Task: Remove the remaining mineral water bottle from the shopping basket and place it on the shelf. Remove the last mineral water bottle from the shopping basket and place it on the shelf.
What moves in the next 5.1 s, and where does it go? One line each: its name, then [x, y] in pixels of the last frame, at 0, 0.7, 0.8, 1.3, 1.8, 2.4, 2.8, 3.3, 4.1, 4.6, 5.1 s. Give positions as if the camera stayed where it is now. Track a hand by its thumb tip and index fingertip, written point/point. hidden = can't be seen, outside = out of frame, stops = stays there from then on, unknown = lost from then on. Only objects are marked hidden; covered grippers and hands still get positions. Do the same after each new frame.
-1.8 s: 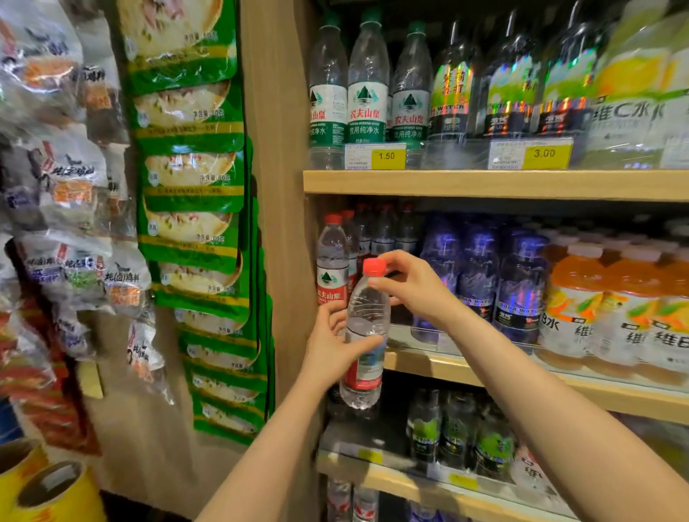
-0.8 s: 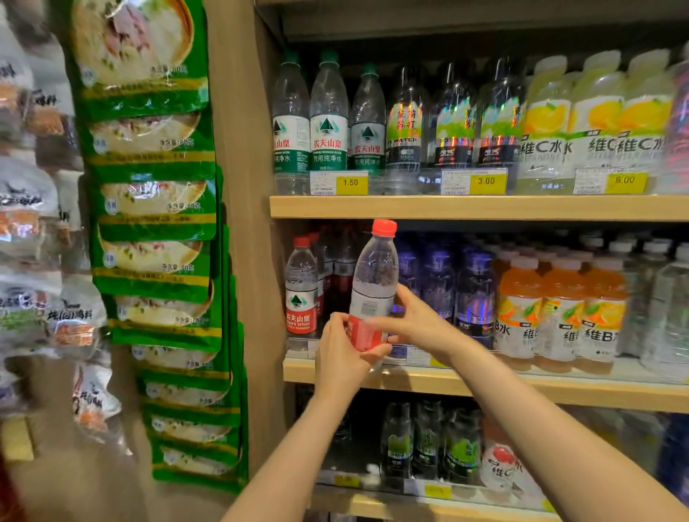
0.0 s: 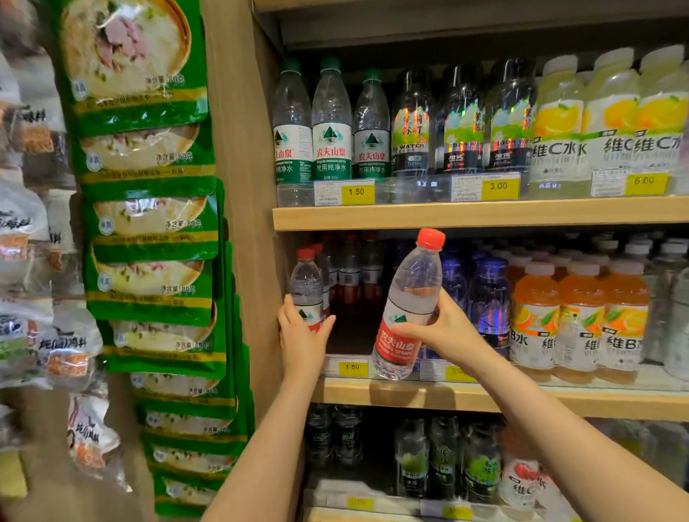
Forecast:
red-capped water bottle: [307, 295] [317, 282] [317, 284] [316, 295] stops
red-capped water bottle: [408, 307] [423, 313] [420, 310] [345, 290] [347, 293] [349, 286] stops
left hand: [331, 315]/[289, 294] [317, 308]/[296, 292] [317, 310]/[294, 291] [317, 333]/[306, 315] [316, 327]/[313, 321] [316, 326]/[317, 328] [313, 342]/[309, 328] [316, 354]/[315, 345] outside outside outside
right hand: [390, 325]/[404, 286] [405, 327]/[414, 291] [402, 326]/[411, 288] [332, 305]/[347, 283] [333, 306]/[349, 282] [335, 300]/[353, 290] [319, 308]/[334, 302] [319, 313]/[329, 305] outside outside outside

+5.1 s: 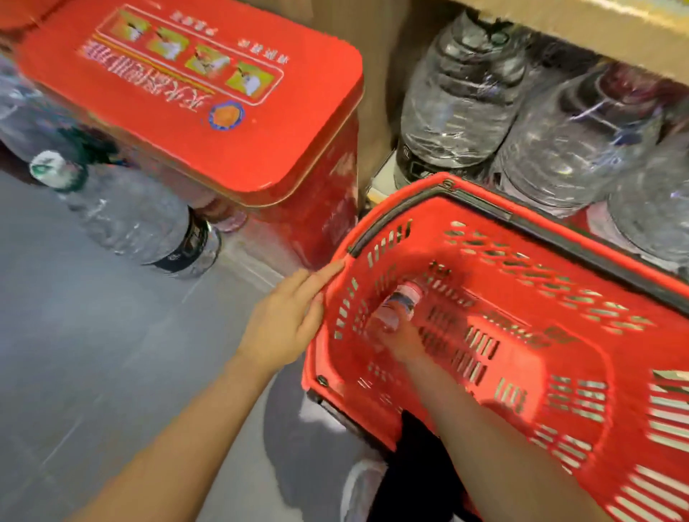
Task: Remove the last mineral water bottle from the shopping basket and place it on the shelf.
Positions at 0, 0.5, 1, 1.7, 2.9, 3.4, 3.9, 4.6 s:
red-capped water bottle: [395, 309] [554, 377] hidden hidden hidden hidden hidden hidden
left hand: [322, 293]/[339, 259] [407, 351]/[396, 249] unknown
right hand: [362, 328]/[380, 305] [528, 386]/[498, 319] unknown

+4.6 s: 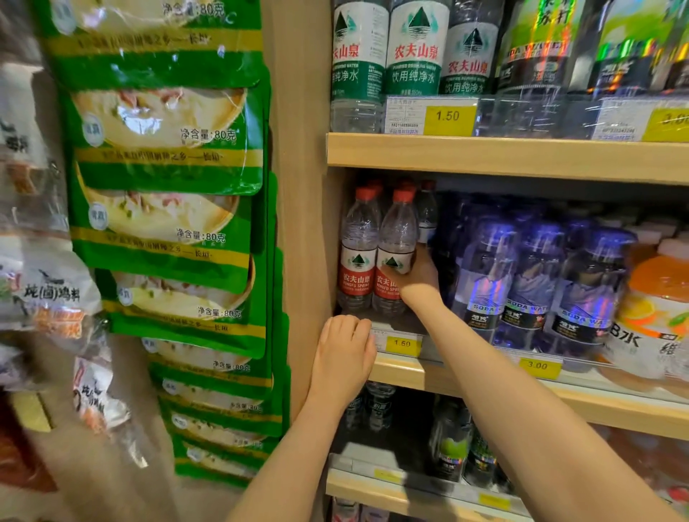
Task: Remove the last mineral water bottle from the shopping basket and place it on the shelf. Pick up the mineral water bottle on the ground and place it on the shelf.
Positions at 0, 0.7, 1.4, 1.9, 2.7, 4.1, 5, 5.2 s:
left hand: [368, 333]/[365, 335] [554, 477]/[535, 447] unknown
right hand: [379, 265]/[405, 246] outside/[635, 483] unknown

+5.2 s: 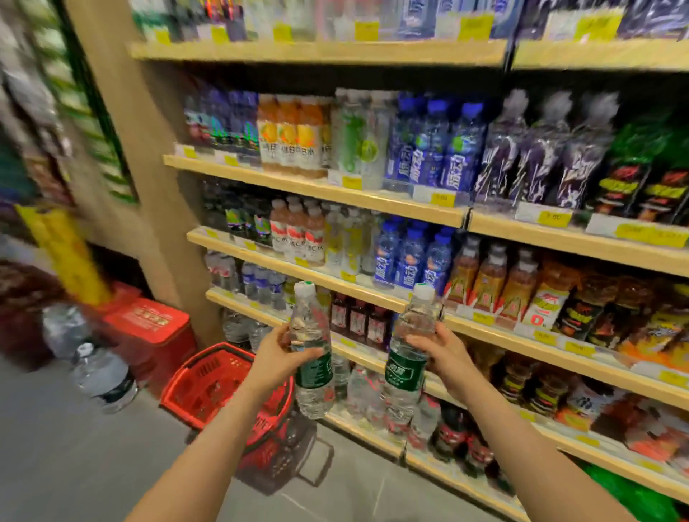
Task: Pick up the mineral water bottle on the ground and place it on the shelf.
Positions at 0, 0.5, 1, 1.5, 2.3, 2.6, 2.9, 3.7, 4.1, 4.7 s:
green-label water bottle with white cap: [311, 351] [145, 285] [110, 240] [93, 228] [105, 231] [112, 233] [116, 234] [163, 217] [176, 207] [187, 203]
green-label water bottle with white cap: [408, 355] [237, 272] [188, 234] [178, 209] [195, 205] [199, 205] stops
left hand: [322, 352]/[311, 326] [154, 287]/[148, 270] [119, 238]/[113, 226] [100, 228]/[98, 221] [112, 230]/[111, 226] [117, 235]/[116, 229] [122, 237]/[121, 228] [156, 244]/[171, 233] [175, 235]/[174, 221] [183, 226]/[184, 211]
right hand: [403, 339]/[408, 322] [217, 253]/[243, 248] [174, 224]/[189, 215] [169, 204]/[179, 193] [183, 197]/[202, 200] [191, 194]/[207, 195] [176, 201]/[193, 199] [161, 199]/[169, 194] [158, 206]/[182, 199] [173, 210]/[188, 197]

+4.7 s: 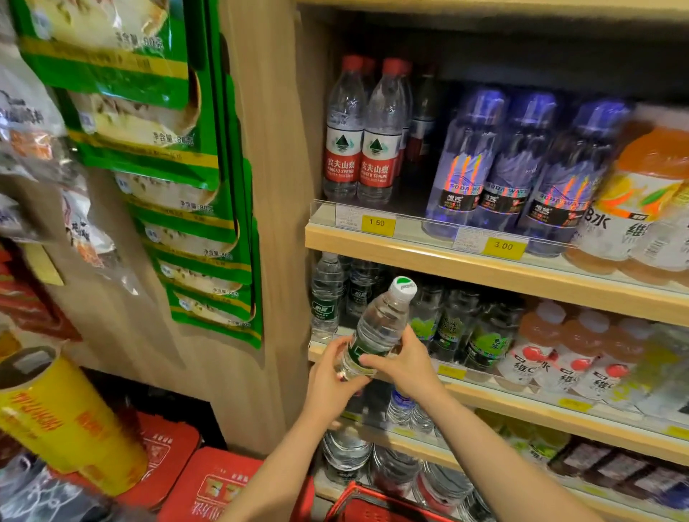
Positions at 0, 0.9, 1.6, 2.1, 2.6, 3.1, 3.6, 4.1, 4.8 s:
green-label water bottle with white cap: [375, 330] [379, 301] [389, 294] [389, 299] [389, 299] hidden hidden hidden hidden
left hand: [368, 378]/[354, 339] [359, 335]/[354, 315] [384, 324]/[372, 322] [391, 334]/[375, 321] outside outside outside outside outside
right hand: [359, 357]/[378, 318] [369, 319]/[396, 303] [432, 366]/[433, 360] [438, 382]/[440, 361] outside unknown

